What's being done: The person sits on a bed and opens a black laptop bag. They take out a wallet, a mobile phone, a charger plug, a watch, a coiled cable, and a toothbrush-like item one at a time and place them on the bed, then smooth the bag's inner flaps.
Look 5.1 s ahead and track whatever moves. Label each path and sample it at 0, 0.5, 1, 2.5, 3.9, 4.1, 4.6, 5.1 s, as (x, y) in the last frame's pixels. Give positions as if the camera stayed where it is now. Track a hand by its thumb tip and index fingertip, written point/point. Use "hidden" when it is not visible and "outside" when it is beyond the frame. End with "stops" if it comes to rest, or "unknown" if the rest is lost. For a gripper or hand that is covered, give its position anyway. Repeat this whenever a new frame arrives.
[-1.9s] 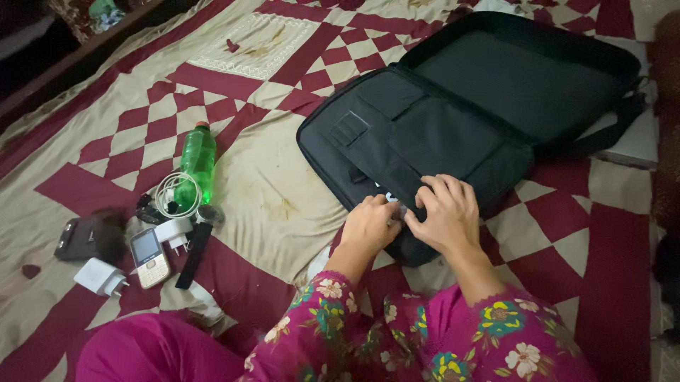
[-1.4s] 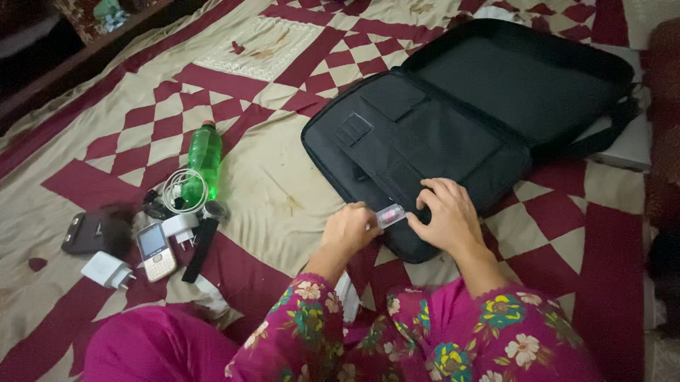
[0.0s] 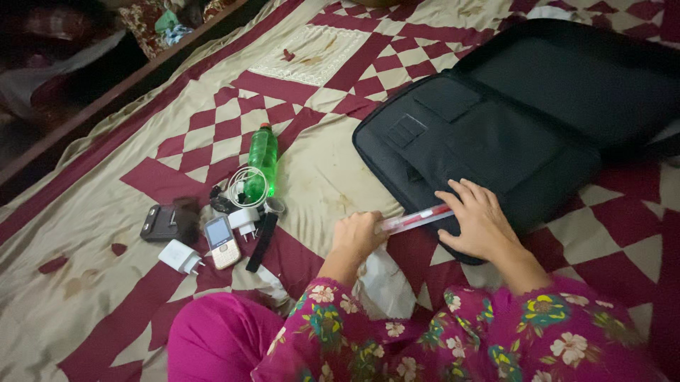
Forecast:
pink toothbrush in clear packaging: (419, 219) (398, 222) (374, 225) (300, 174) (286, 159) stops
left hand: (390, 234)/(381, 221) (369, 233)/(360, 225) (343, 234)/(339, 221) (282, 201)/(272, 175) (282, 202)/(275, 177) (282, 202)/(278, 178) (296, 210)/(291, 188) (328, 216)/(329, 198)
right hand: (442, 232)/(440, 191) (427, 232)/(425, 191) (414, 229)/(413, 211) (312, 208)/(319, 202) (318, 192)/(318, 186) (321, 193)/(322, 187) (347, 191)/(347, 185) (388, 189)/(389, 182)

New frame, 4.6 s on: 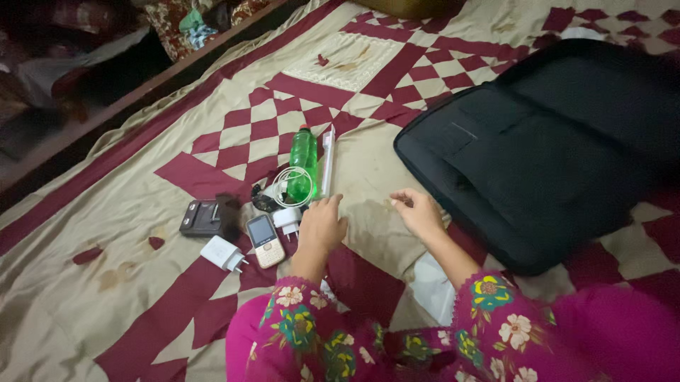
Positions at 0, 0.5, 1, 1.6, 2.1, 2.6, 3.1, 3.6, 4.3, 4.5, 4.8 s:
blue toothbrush in clear packaging with green label: hidden hidden hidden hidden (515, 211) (516, 212) (519, 219) (515, 218) (513, 223) (506, 221) (493, 223)
left hand: (343, 218)/(338, 195) (377, 226)/(376, 208) (418, 234)/(420, 216) (463, 247)/(468, 216) (491, 239)/(484, 203) (496, 239)/(491, 214) (483, 242)/(473, 230) (493, 234)/(474, 220) (487, 236)/(476, 224) (473, 234)/(462, 223) (455, 235)/(447, 224)
right hand: (395, 202)/(393, 196) (441, 203)/(440, 196) (489, 216)/(497, 198) (509, 225)/(527, 213) (514, 215)/(528, 209) (513, 212)/(531, 206) (518, 213)/(534, 204) (516, 214)/(531, 206) (515, 221)/(516, 205) (506, 228)/(501, 211) (493, 236)/(491, 211)

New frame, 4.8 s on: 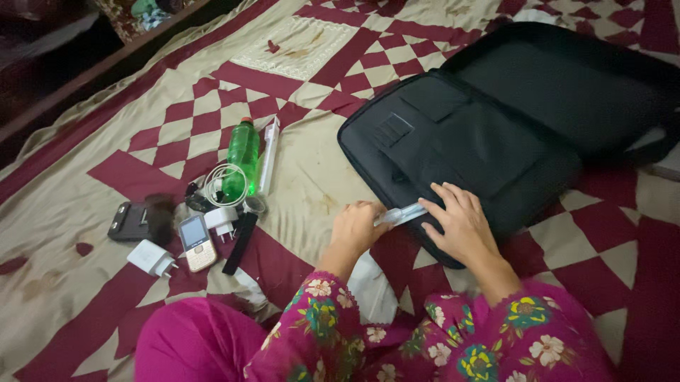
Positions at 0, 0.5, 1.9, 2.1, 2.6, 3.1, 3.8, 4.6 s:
blue toothbrush in clear packaging with green label: (412, 212) (384, 218) (287, 214) (282, 212) (278, 179) (285, 170) (269, 161) (269, 161)
left hand: (391, 225)/(384, 214) (354, 235)/(352, 219) (255, 210)/(253, 196) (249, 208)/(246, 192) (247, 209)/(230, 176) (252, 208)/(243, 181) (256, 207)/(247, 181) (256, 214)/(255, 192)
right hand: (425, 225)/(422, 200) (403, 233)/(406, 195) (336, 225)/(335, 214) (333, 227)/(330, 212) (305, 221)/(319, 208) (287, 204)/(302, 210) (288, 198)/(301, 182) (323, 200)/(330, 188)

